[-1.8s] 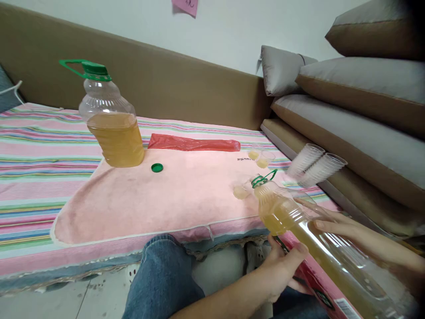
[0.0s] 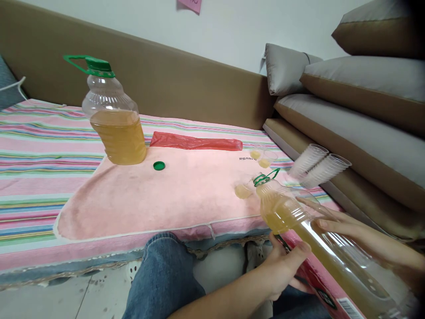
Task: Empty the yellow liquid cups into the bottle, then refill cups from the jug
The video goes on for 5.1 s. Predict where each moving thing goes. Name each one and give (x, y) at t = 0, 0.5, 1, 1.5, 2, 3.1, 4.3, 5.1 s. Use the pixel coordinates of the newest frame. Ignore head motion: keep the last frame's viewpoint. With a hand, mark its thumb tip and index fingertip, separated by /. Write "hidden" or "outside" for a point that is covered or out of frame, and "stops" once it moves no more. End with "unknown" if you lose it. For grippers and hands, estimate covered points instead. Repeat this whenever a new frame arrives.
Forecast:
open plastic jug with pink label: (323, 248) (317, 242) (297, 233) (219, 189) (127, 167) (116, 156) stops
clear plastic cup: (243, 189) (243, 189) (243, 189) (243, 189) (243, 189) hidden (264, 175) (276, 168)
left hand: (306, 242)/(295, 238) (305, 235)/(288, 226) (299, 242)/(266, 195) (194, 236)/(186, 175) (40, 199)/(76, 180) unknown
right hand: (310, 217)/(293, 204) (310, 212)/(294, 193) (309, 219)/(303, 175) (226, 230)/(243, 156) (106, 193)/(152, 139) (210, 158)/(215, 135) (263, 180)/(263, 173) (273, 169)/(277, 166)

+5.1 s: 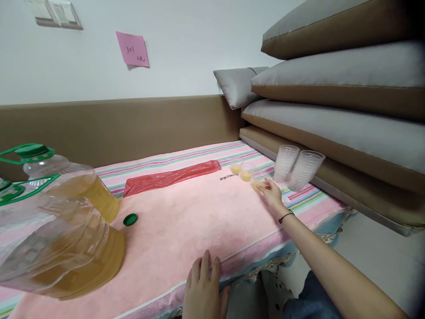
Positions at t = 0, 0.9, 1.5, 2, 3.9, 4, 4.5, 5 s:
right hand: (256, 184)/(261, 179) (255, 185)/(261, 178) (278, 186)/(287, 185) (278, 184)/(285, 183) (255, 188)/(260, 183) (255, 188)/(260, 183) (263, 192)/(271, 181) (231, 227)/(240, 193)

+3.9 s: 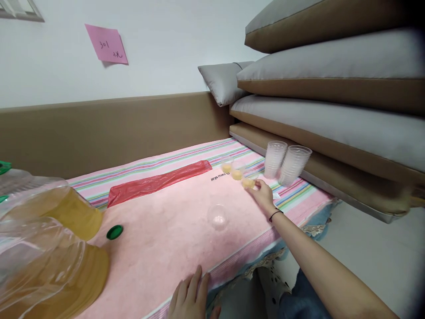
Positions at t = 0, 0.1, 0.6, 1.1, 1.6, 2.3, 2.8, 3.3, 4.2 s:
open plastic jug with pink label: (46, 270) (46, 270) (46, 270) (46, 270) (46, 270) (45, 286) (193, 261) (306, 295) outside
right hand: (246, 187)/(251, 182) (245, 187)/(251, 182) (254, 192)/(260, 179) (220, 235)/(228, 197) outside/(66, 254) outside/(54, 246) outside/(190, 217) outside/(294, 232) (318, 306)/(285, 246)

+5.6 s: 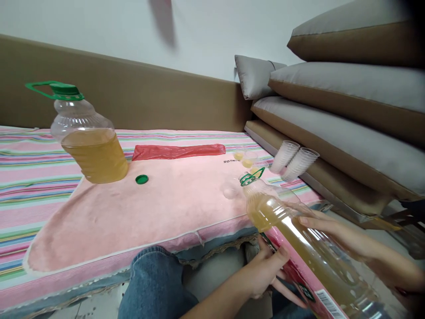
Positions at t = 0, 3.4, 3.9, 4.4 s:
open plastic jug with pink label: (312, 253) (302, 252) stops
left hand: (289, 248)/(291, 233) (280, 243)/(297, 240) (280, 242)/(297, 239) (281, 240)/(305, 252)
right hand: (295, 216)/(277, 201) (288, 212)/(273, 205) stops

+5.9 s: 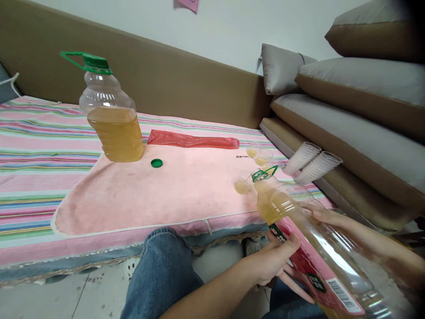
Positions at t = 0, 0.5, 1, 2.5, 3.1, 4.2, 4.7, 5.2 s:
open plastic jug with pink label: (319, 251) (315, 247) (305, 236) (88, 148) (92, 154) (144, 145) stops
clear plastic cup: (243, 184) (243, 184) (243, 184) (243, 184) (243, 184) (245, 182) (249, 179) (286, 176)
left hand: (299, 238)/(311, 242) (295, 233)/(300, 234) (292, 233)/(270, 203) unknown
right hand: (304, 211)/(288, 207) (304, 208)/(287, 201) (308, 205)/(293, 184) (91, 170)/(126, 134) (101, 178)/(136, 134) (247, 189)/(247, 178) (249, 183)/(249, 176) (287, 178)/(288, 174)

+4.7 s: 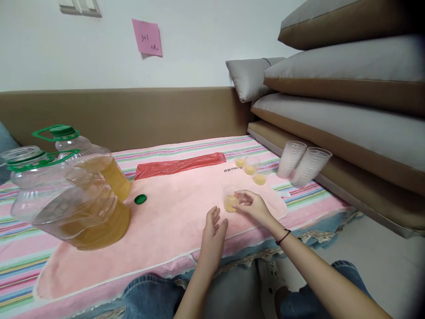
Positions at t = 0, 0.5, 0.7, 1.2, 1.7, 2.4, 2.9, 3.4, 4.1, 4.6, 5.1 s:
clear plastic cup: (231, 201) (272, 188) (277, 186) (275, 184) stops
clear plastic cup: hidden hidden hidden hidden hidden hidden hidden hidden (315, 153) (292, 152) (218, 207)
left hand: (227, 217)/(219, 208) (223, 218)/(221, 215) (222, 221)/(220, 216) (227, 238)/(235, 234) (227, 235)/(234, 236) (225, 232)/(232, 234) (225, 235)/(233, 236) (231, 233)/(233, 235) (232, 230)/(233, 232) (212, 223)/(216, 218) (164, 232)/(170, 228)
right hand: (233, 205)/(234, 195) (274, 190)/(277, 184) (278, 188)/(282, 183) (275, 188)/(280, 182) (274, 189)/(278, 182) (278, 192)/(279, 185) (276, 193)/(278, 187) (320, 165)/(334, 157) (313, 148)/(340, 135) (291, 154)/(314, 126) (217, 213)/(226, 187)

